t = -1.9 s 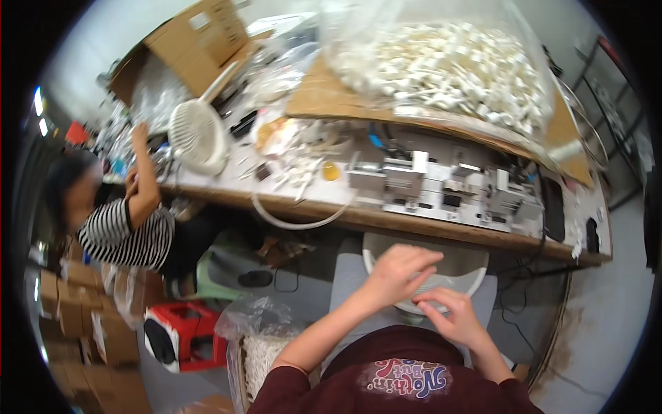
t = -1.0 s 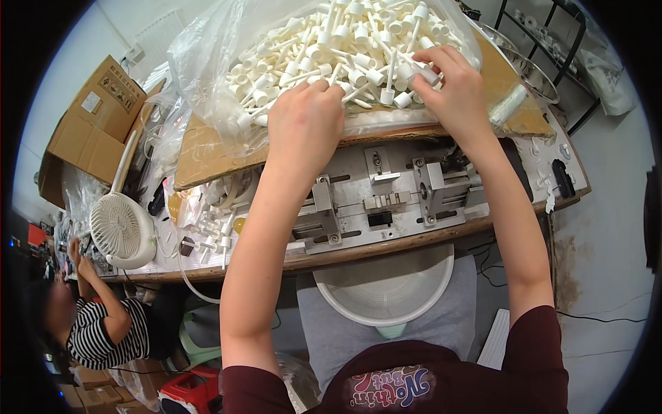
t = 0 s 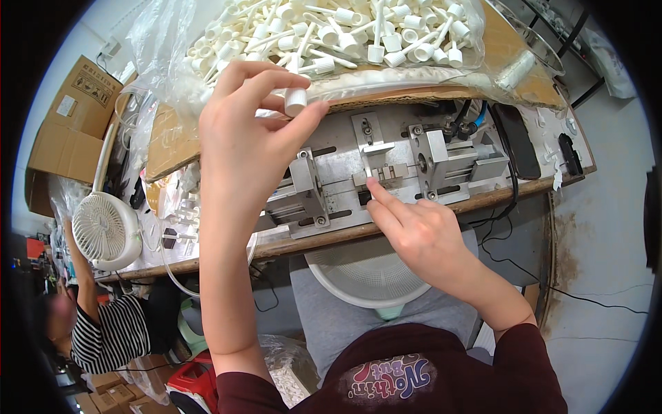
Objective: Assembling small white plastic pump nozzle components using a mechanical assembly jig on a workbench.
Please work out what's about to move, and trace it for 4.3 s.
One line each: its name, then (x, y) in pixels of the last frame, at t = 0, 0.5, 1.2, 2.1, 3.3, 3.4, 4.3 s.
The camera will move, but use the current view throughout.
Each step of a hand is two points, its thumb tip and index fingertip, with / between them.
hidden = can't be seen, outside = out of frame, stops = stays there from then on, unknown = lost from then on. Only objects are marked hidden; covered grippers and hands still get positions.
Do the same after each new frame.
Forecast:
white plastic nozzle with stem: (367, 171) (367, 172) hidden (368, 259) stops
white plastic nozzle with stem: (293, 100) (332, 156) (368, 174) hidden hidden hidden hidden
white plastic nozzle with stem: (403, 54) (403, 54) (396, 53) (379, 181) hidden hidden hidden
white plastic nozzle with stem: (314, 67) (314, 67) (314, 67) (305, 68) (370, 176) (368, 174) hidden
white plastic nozzle with stem: hidden hidden hidden (391, 47) (385, 53) (385, 53) (367, 169)
left hand: (313, 103)/(308, 81) (334, 197)/(338, 158) (374, 225)/(378, 205) (322, 68)/(297, 65) (372, 227)/(378, 207) (373, 225)/(379, 204) (370, 63)/(360, 52)
right hand: (392, 226)/(384, 210) (387, 230)/(381, 212) (384, 59)/(405, 48) (398, 221)/(394, 205) (375, 60)/(379, 48) (372, 60)/(375, 46) (388, 228)/(380, 211)

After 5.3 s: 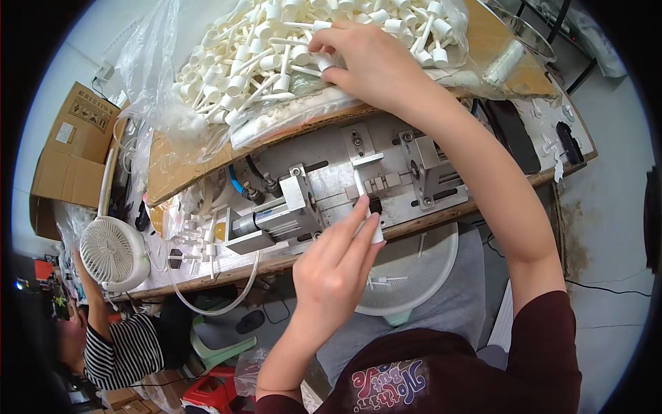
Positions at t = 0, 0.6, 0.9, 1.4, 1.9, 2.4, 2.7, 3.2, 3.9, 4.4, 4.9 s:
white plastic nozzle with stem: (364, 200) (359, 184) (368, 227) hidden hidden hidden hidden hidden hidden hidden hidden
white plastic nozzle with stem: (324, 62) (368, 151) (380, 203) (356, 181) (367, 215) hidden hidden hidden hidden hidden hidden
white plastic nozzle with stem: hidden hidden hidden hidden (304, 78) (342, 164) (387, 248) (371, 273) (358, 185) (366, 212) hidden
white plastic nozzle with stem: hidden hidden hidden hidden (280, 81) (336, 126) (397, 181) (376, 199) (304, 239) (322, 238) (348, 236)
white plastic nozzle with stem: hidden hidden hidden hidden hidden (391, 151) (394, 173) stops
left hand: (372, 244)/(373, 218) (376, 239)/(373, 213) (309, 122)/(301, 93) (297, 65)/(294, 52) (286, 82)/(291, 64) (324, 161)/(330, 133) (365, 229)/(374, 191) (348, 244)/(352, 212) (309, 252)/(287, 222) (339, 266)/(322, 237) (362, 265)/(356, 241)
right hand: (321, 68)/(317, 54) (382, 182)/(378, 156) (398, 237)/(392, 222) (385, 236)/(383, 228) (377, 217)/(376, 190) (387, 173)/(390, 138) (384, 267)/(385, 232) (381, 303)/(381, 281) (376, 239)/(370, 221) (395, 239)/(385, 217) (402, 222)/(397, 194)

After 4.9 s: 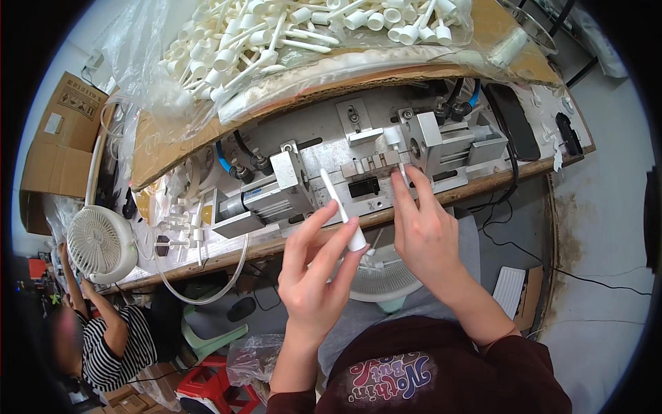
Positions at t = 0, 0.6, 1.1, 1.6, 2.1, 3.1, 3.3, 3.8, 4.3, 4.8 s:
white plastic nozzle with stem: (344, 216) (359, 167) (357, 166) (358, 166) (357, 165) (397, 273) (400, 265) (400, 263) (359, 175) (359, 162)
white plastic nozzle with stem: (397, 150) (399, 155) (400, 155) (404, 155) (410, 215) (420, 229) (412, 233) hidden hidden hidden
left hand: (359, 249)/(353, 222) (370, 215)/(370, 192) (369, 217)/(370, 192) (368, 216)/(369, 192) (369, 217)/(370, 193) (395, 318)/(399, 296) (392, 310)/(394, 288) (392, 309)/(392, 288) (371, 230)/(370, 209) (370, 217)/(370, 194)
right hand: (400, 204)/(396, 174) (404, 186)/(406, 159) (400, 189)/(403, 167) (407, 195)/(409, 179) (448, 226)/(446, 211) (437, 193)/(417, 210) (421, 206)/(401, 230) (407, 228)/(390, 247) (406, 219)/(403, 189) (484, 343)/(477, 342)

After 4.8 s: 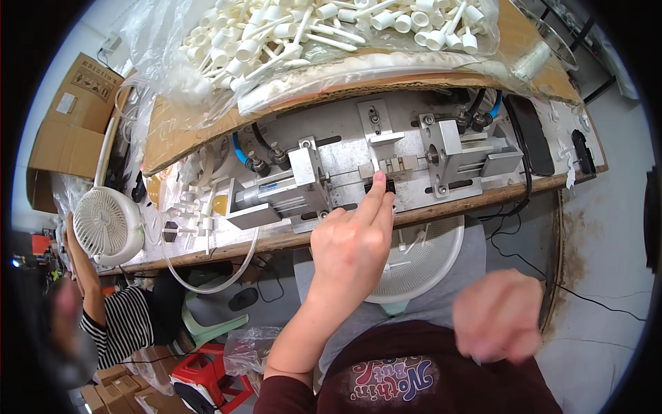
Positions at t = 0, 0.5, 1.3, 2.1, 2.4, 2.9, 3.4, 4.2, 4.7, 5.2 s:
white plastic nozzle with stem: (374, 164) (410, 223) hidden hidden hidden hidden hidden hidden hidden hidden
white plastic nozzle with stem: hidden hidden hidden hidden hidden hidden hidden hidden outside (374, 191)
white plastic nozzle with stem: hidden hidden hidden hidden hidden hidden hidden hidden (384, 2) (401, 56)
left hand: (381, 219)/(384, 197) (412, 267)/(413, 250) (396, 282)/(393, 280) (397, 273)/(395, 272) (397, 273)/(395, 272) (406, 278)/(404, 275) (362, 281)/(361, 268) (303, 45)/(300, 24) (307, 10)/(293, 7) (384, 236)/(381, 209)

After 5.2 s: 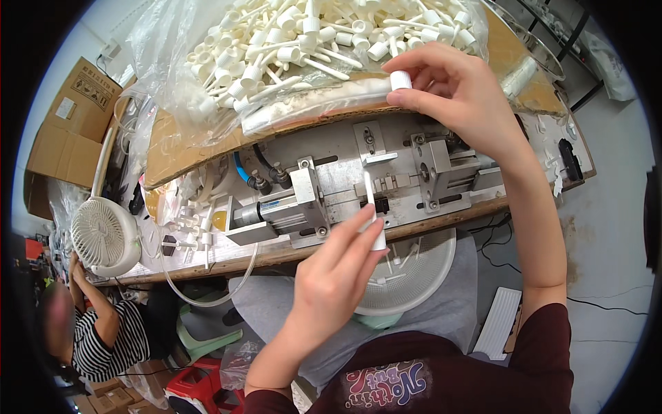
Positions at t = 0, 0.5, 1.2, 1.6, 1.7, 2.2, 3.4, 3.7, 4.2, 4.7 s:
white plastic nozzle with stem: (372, 207) (372, 184) hidden hidden hidden hidden hidden hidden hidden hidden
white plastic nozzle with stem: (400, 81) (420, 144) (371, 187) (376, 206) (377, 210) hidden hidden hidden hidden hidden
white plastic nozzle with stem: hidden hidden (252, 73) (278, 78) (281, 97) (370, 187) hidden hidden hidden hidden
white plastic nozzle with stem: hidden hidden hidden hidden hidden (408, 45) (370, 178) hidden hidden hidden
white plastic nozzle with stem: hidden hidden hidden hidden hidden hidden (363, 102) (378, 215) (370, 181) (368, 251)
white plastic nozzle with stem: hidden hidden hidden hidden hidden hidden hidden (433, 64) (402, 82) (379, 200)
left hand: (382, 249)/(379, 224) (380, 234)/(383, 210) (254, 85)/(244, 62) (288, 90)/(271, 71) (295, 116)/(279, 88) (376, 238)/(380, 215) (350, 122)/(353, 83) (368, 246)/(373, 217) (380, 235)/(382, 213) (351, 59)/(355, 40)
right hand: (396, 98)/(393, 77) (420, 181)/(419, 143) (388, 236)/(386, 222) (388, 223)/(388, 202) (415, 150)/(413, 121) (420, 58)/(413, 38) (392, 235)/(390, 224) (413, 75)/(422, 52) (393, 103)/(397, 77) (398, 241)/(391, 222)

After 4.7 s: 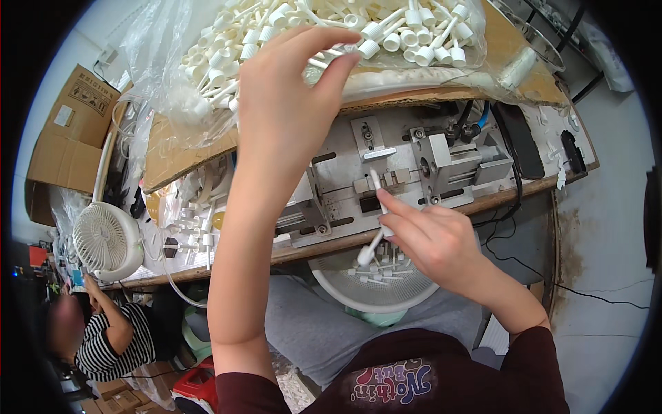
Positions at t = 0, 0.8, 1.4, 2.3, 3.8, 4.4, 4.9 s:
white plastic nozzle with stem: (380, 197) (376, 232) hidden hidden hidden hidden hidden
white plastic nozzle with stem: hidden (333, 53) (353, 110) (372, 178) hidden hidden hidden
white plastic nozzle with stem: hidden hidden (290, 134) (451, 137) hidden hidden hidden
white plastic nozzle with stem: hidden hidden hidden hidden (381, 179) (408, 203) (397, 218)
left hand: (346, 55)/(350, 36) (353, 56)/(344, 50) (299, 46)/(293, 40) (379, 230)/(383, 209) (391, 216)/(386, 181) (417, 244)/(408, 231) (417, 259)/(410, 248)
right hand: (400, 238)/(393, 219) (432, 81)/(435, 67) (297, 137)/(302, 111) (457, 157)/(433, 114) (465, 67)/(463, 55) (440, 35)/(444, 30) (417, 31)/(425, 29)

